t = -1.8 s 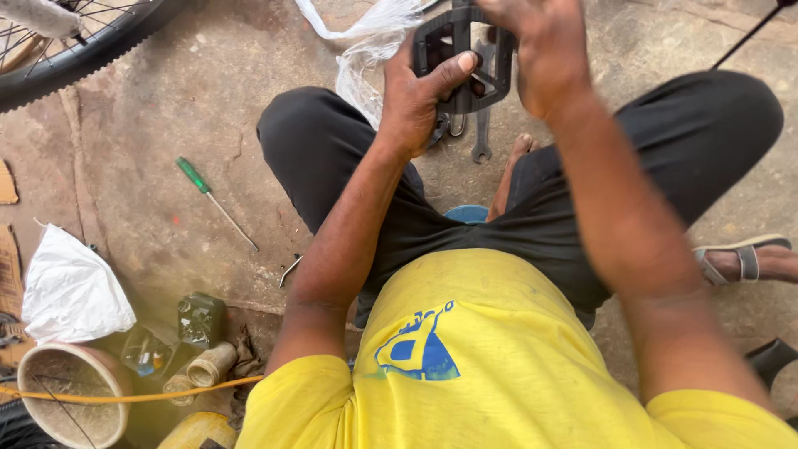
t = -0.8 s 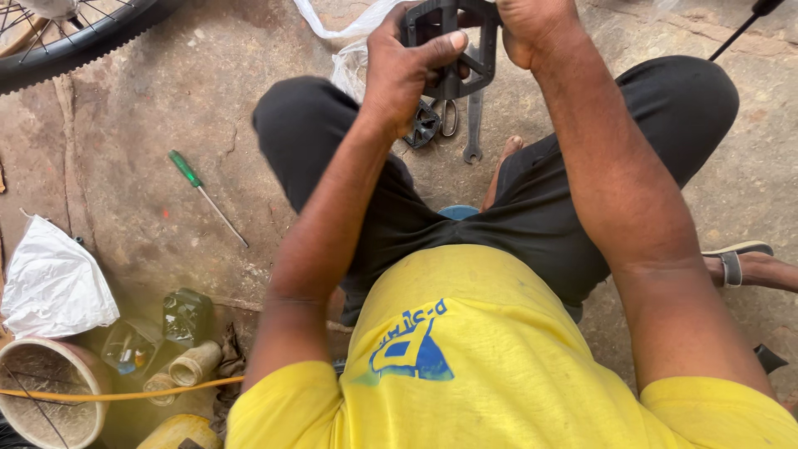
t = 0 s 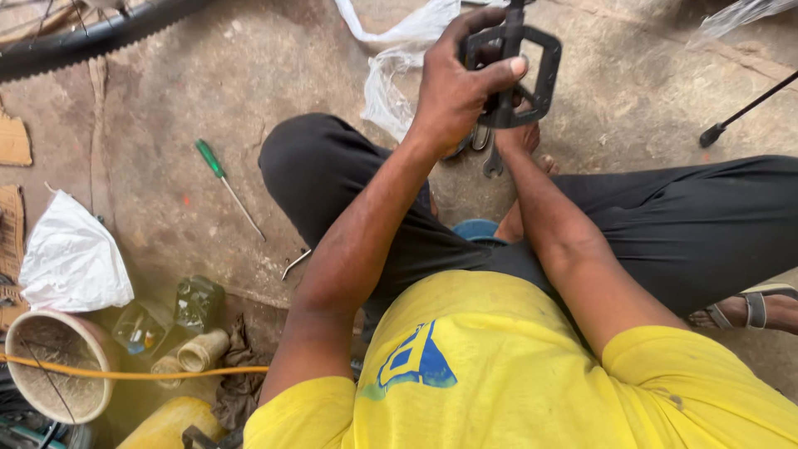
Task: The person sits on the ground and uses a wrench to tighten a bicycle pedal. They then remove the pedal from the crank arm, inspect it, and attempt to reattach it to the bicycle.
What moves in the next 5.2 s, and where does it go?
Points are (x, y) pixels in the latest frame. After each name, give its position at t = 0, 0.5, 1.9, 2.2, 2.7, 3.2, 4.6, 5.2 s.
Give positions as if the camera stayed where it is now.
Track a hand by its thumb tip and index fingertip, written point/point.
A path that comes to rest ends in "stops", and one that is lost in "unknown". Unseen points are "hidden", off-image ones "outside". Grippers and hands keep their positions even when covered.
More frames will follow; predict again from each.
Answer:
black bicycle pedal: (512, 75) (520, 76) (518, 73) (516, 75) (519, 80) (511, 79) (535, 71) (517, 76)
long flat metal wrench: (495, 160) (497, 167) (715, 63) (605, 41) (598, 35) (551, 33) (645, 39) (666, 49)
left hand: (523, 70)/(502, 19) (528, 67)/(510, 18) (532, 51)/(519, 22) (537, 50)/(517, 20) (534, 61)/(510, 20) (515, 59)/(498, 33) (546, 90)/(530, 40) (522, 56)/outside
right hand: (496, 95)/(511, 102) (498, 95)/(512, 104) (721, 21)/(683, 22) (626, 18)/(591, 24) (734, 14)/(682, 33) (553, 35)/(520, 40) (688, 19)/(684, 10) (691, 19)/(681, 15)

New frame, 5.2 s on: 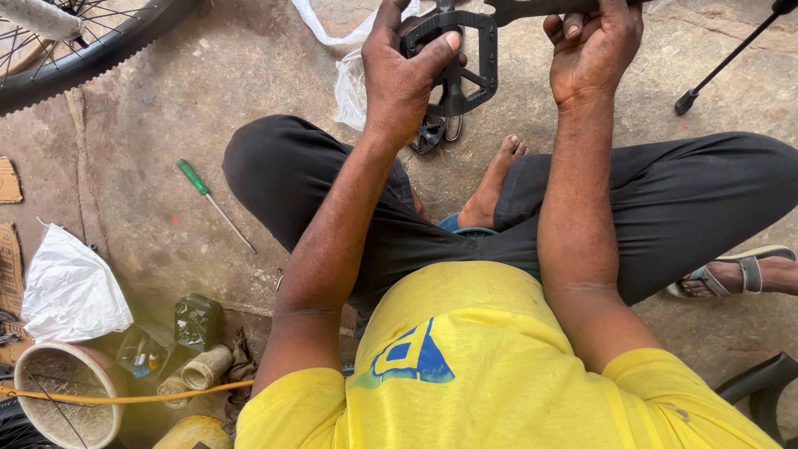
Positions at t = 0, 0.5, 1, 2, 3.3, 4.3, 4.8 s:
black bicycle pedal: (451, 60) (453, 63) (453, 65) (460, 63) (461, 60) (499, 51) (618, 61)
long flat metal wrench: (549, 6) (540, 2) (489, 6) hidden hidden hidden hidden
left hand: (451, 40)/outside (462, 43)/outside (461, 36)/(446, 0) (466, 33)/(452, 2) (467, 35)/outside (506, 19)/(492, 2) (630, 11)/(611, 20)
right hand: outside outside outside outside/(599, 13) unknown

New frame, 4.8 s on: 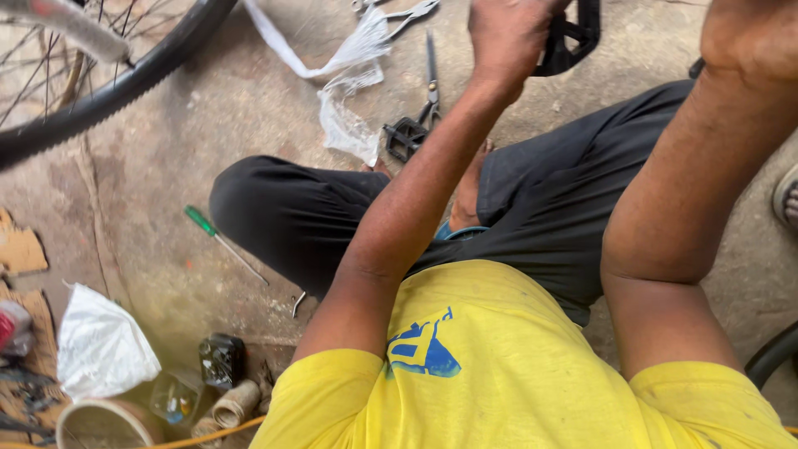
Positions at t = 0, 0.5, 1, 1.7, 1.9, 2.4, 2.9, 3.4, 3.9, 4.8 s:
black bicycle pedal: (567, 31) (627, 20) (381, 78) (404, 40) (409, 58) (427, 43) (465, 35) (529, 21) (417, 25) (405, 20)
long flat metal wrench: hidden hidden outside (462, 5) outside outside outside outside (422, 49) outside
black bicycle crank arm: hidden hidden (414, 7) outside outside outside outside outside outside outside
left hand: outside outside/(604, 8) (383, 57)/(367, 56) (416, 44)/(403, 35) (415, 44)/(406, 27) (434, 19)/(422, 19) outside (532, 2)/outside (410, 20)/(399, 23) (416, 18)/(400, 11)

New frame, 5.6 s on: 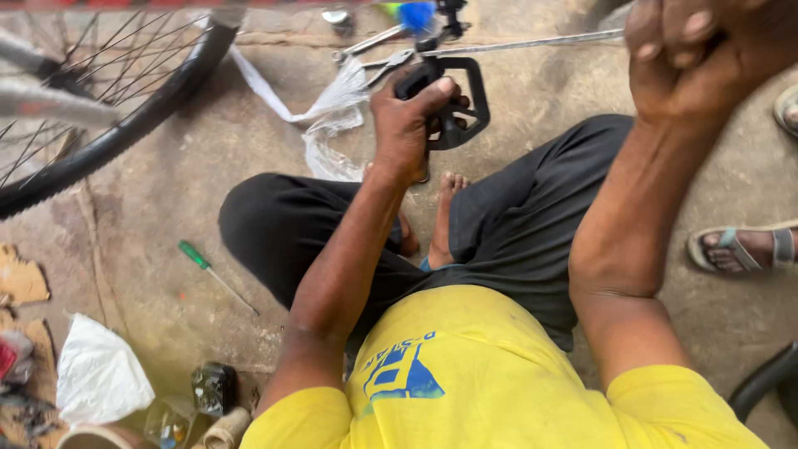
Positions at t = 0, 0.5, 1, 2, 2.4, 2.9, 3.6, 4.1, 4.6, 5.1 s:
black bicycle pedal: (446, 102) (452, 102) (586, 91) (563, 87) (559, 85) (566, 85) (557, 81) (557, 99) (552, 86) (552, 93)
long flat metal wrench: (542, 42) (621, 70) (713, 103) (392, 103) (534, 59) (490, 70) (491, 76) (494, 76) (497, 70) (494, 79)
black bicycle crank arm: (439, 35) (486, 37) (528, 38) (522, 67) stops
left hand: (447, 82)/(442, 74) (452, 91)/(442, 76) (595, 91)/(560, 64) (461, 67)/(464, 60) (520, 75)/(521, 52) (487, 85)/(461, 89) (464, 101)/(453, 98) (466, 91)/(457, 90) (453, 101)/(451, 93) (463, 102)/(451, 102)

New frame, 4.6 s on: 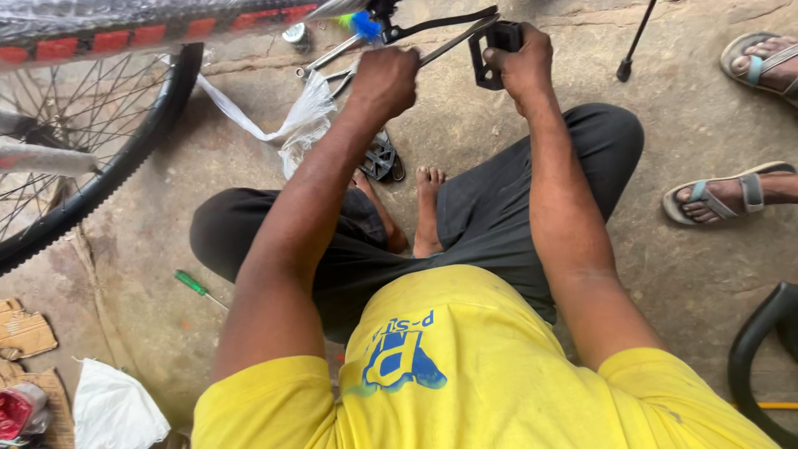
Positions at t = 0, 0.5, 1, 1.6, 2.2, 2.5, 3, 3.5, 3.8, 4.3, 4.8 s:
black bicycle pedal: (496, 54) (497, 59) (494, 71) (494, 70) (489, 69) (492, 67) (486, 58) (482, 60) (480, 62) (353, 110) (525, 105)
long flat metal wrench: (443, 49) (440, 58) (447, 65) (422, 84) (422, 64) (432, 59) (430, 57) (425, 54) (423, 53) (294, 123) (329, 123)
black bicycle crank arm: (443, 21) (443, 21) (443, 21) (443, 21) (443, 21) (443, 21) (443, 21) (443, 21) (443, 21) (350, 78) hidden
left hand: (407, 86)/(404, 78) (416, 84)/(405, 87) (433, 73)/(427, 73) (393, 121)/(381, 107) (372, 89)/(383, 85) (386, 85)/(391, 76) (398, 93)/(388, 92) (386, 70)/(381, 55) (401, 68)/(390, 67) (277, 149)/(245, 146) (317, 168)/(294, 160)
right hand: (488, 53)/(498, 35) (490, 55)/(494, 45) (498, 51)/(503, 42) (492, 52)/(497, 45) (491, 50)/(494, 46) (492, 52)/(497, 39) (482, 47)/(485, 45) (484, 47)/(488, 42) (483, 50)/(489, 41) (342, 106)/(351, 98) (532, 84)/(526, 74)

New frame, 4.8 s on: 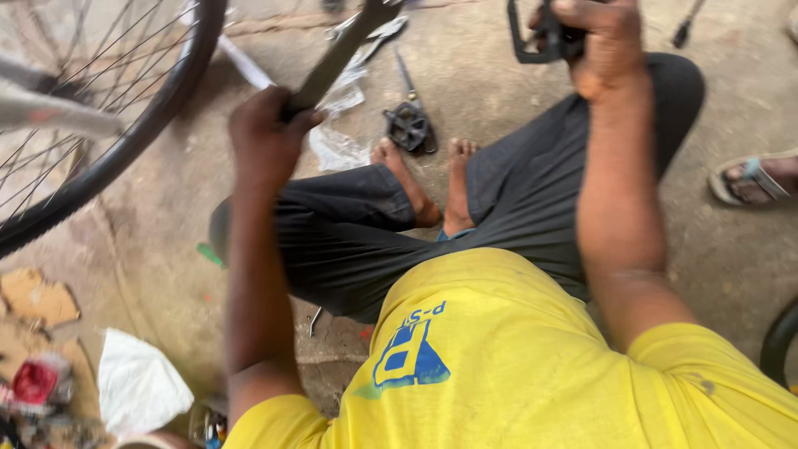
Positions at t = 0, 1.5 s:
long flat metal wrench: (334, 62) outside
left hand: (323, 112)/(299, 105) (488, 36)/(455, 8)
right hand: (555, 4)/outside outside

